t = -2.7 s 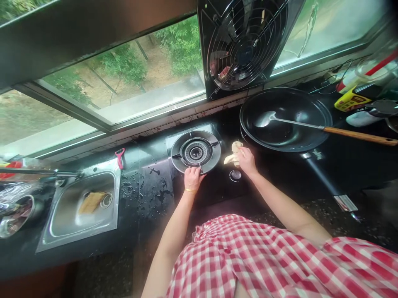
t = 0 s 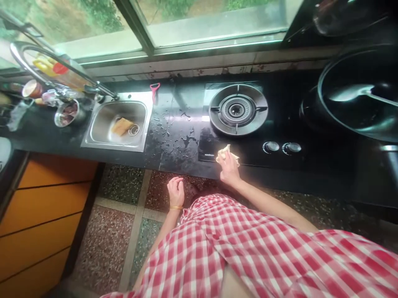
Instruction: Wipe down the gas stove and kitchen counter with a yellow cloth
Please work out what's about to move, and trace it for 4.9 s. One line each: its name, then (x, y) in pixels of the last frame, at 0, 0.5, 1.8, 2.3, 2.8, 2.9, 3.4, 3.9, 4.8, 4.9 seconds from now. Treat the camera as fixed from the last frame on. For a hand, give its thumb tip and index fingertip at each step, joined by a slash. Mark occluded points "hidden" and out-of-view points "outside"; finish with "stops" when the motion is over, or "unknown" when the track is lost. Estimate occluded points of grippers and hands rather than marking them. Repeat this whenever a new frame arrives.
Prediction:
yellow cloth: (226, 155) (186, 143) (208, 81) (173, 88) (175, 97) (171, 113) (157, 111) (145, 163) (191, 102) (185, 103)
left hand: (180, 182)/(182, 180) (137, 179)/(141, 177) unknown
right hand: (224, 171)/(219, 156) (186, 153)/(186, 141) (199, 79)/(203, 81) (178, 87)/(177, 87) (177, 99)/(177, 97) (175, 103)/(172, 103) (156, 114)/(156, 109) (152, 170)/(144, 167) (187, 107)/(189, 102) (182, 110)/(182, 104)

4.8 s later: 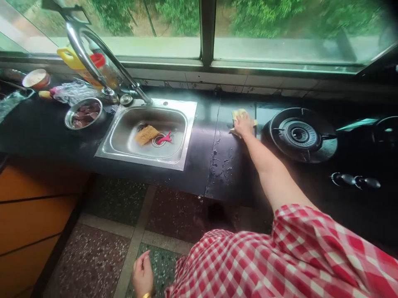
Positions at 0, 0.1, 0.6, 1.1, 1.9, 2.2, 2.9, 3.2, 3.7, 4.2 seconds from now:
yellow cloth: (241, 118) (231, 116) (163, 226) (232, 140) (217, 185) (176, 176) (105, 160) (81, 155) (36, 169) outside
left hand: (146, 256)/(147, 253) (151, 254)/(152, 252) (147, 258)/(149, 253) (147, 260)/(149, 256) (155, 232)/(160, 229) (143, 244)/(148, 240) (70, 231)/(80, 228) (64, 219)/(74, 217) (24, 249)/(36, 245) outside
right hand: (236, 122)/(236, 116) (227, 124)/(226, 118) (169, 215)/(162, 214) (235, 146)/(233, 143) (214, 201)/(215, 188) (174, 191)/(174, 178) (102, 170)/(106, 159) (77, 166)/(81, 155) (29, 169)/(33, 168) outside

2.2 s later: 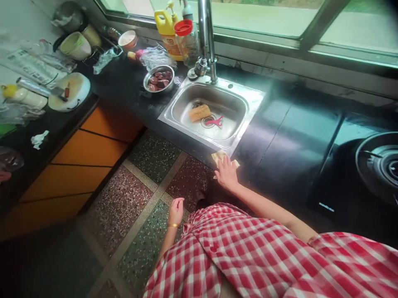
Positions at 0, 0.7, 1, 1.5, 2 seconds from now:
yellow cloth: (222, 159) (164, 124) (147, 114) (116, 115) (66, 126)
left hand: (181, 201)/(184, 200) (132, 168)/(137, 169) (129, 158)/(134, 159) (104, 167)/(110, 168) (53, 174)/(60, 174)
right hand: (216, 171)/(219, 160) (160, 131)/(165, 123) (143, 121)/(147, 114) (113, 113)/(114, 114) (62, 123)/(64, 123)

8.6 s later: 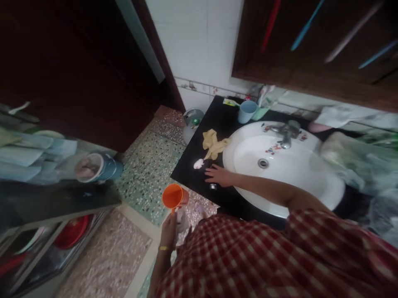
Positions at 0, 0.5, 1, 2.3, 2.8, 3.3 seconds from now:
yellow cloth: (214, 144) (214, 144) (214, 144) (193, 156) (230, 190) (246, 200)
orange plastic cup: (175, 197) (161, 204) (164, 200) (135, 209) (161, 194) (167, 187)
crumpled white tissue: (182, 219) (171, 227) (173, 221) (143, 234) (160, 220) (165, 211)
black razor with metal head: (213, 186) (212, 124) (219, 111) stops
small white lump: (198, 164) (198, 164) (196, 164) (227, 124) stops
left hand: (176, 211)/(179, 212) (164, 220)/(169, 220) (166, 215)/(172, 216) (137, 225)/(142, 223) (157, 211)/(160, 212) (162, 204)/(165, 204)
right hand: (217, 180)/(206, 181) (217, 125)/(215, 117) (199, 165)/(197, 160) (189, 156)/(187, 149) (224, 199)/(222, 189) (254, 210)/(248, 199)

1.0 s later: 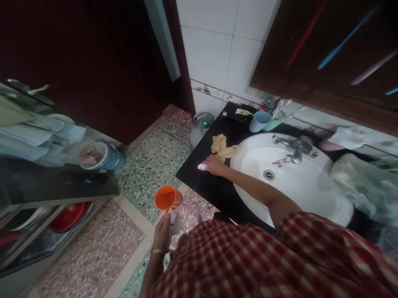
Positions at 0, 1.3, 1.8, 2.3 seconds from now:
yellow cloth: (223, 147) (202, 158) (233, 197) (250, 209)
orange plastic cup: (167, 198) (138, 203) (164, 192) (171, 186)
crumpled white tissue: (175, 221) (143, 230) (161, 218) (167, 210)
small white lump: (202, 166) (238, 130) stops
left hand: (169, 213)/(173, 215) (138, 220)/(143, 218) (159, 209)/(161, 210) (166, 202)/(167, 202)
right hand: (205, 167)/(203, 163) (196, 157)/(195, 150) (227, 205)/(225, 194) (257, 220)/(252, 208)

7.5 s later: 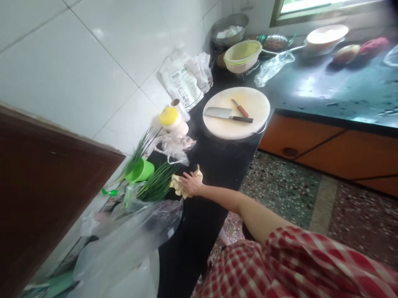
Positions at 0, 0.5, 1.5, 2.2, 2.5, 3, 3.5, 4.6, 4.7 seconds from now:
yellow cloth: (183, 183) (272, 143) hidden (254, 199) (382, 197) outside hidden (322, 89) (286, 92)
crumpled white tissue: hidden (201, 215) (191, 294) (224, 292) (364, 246) outside outside outside outside
right hand: (182, 188)/(178, 182) (272, 142)/(268, 143) unknown

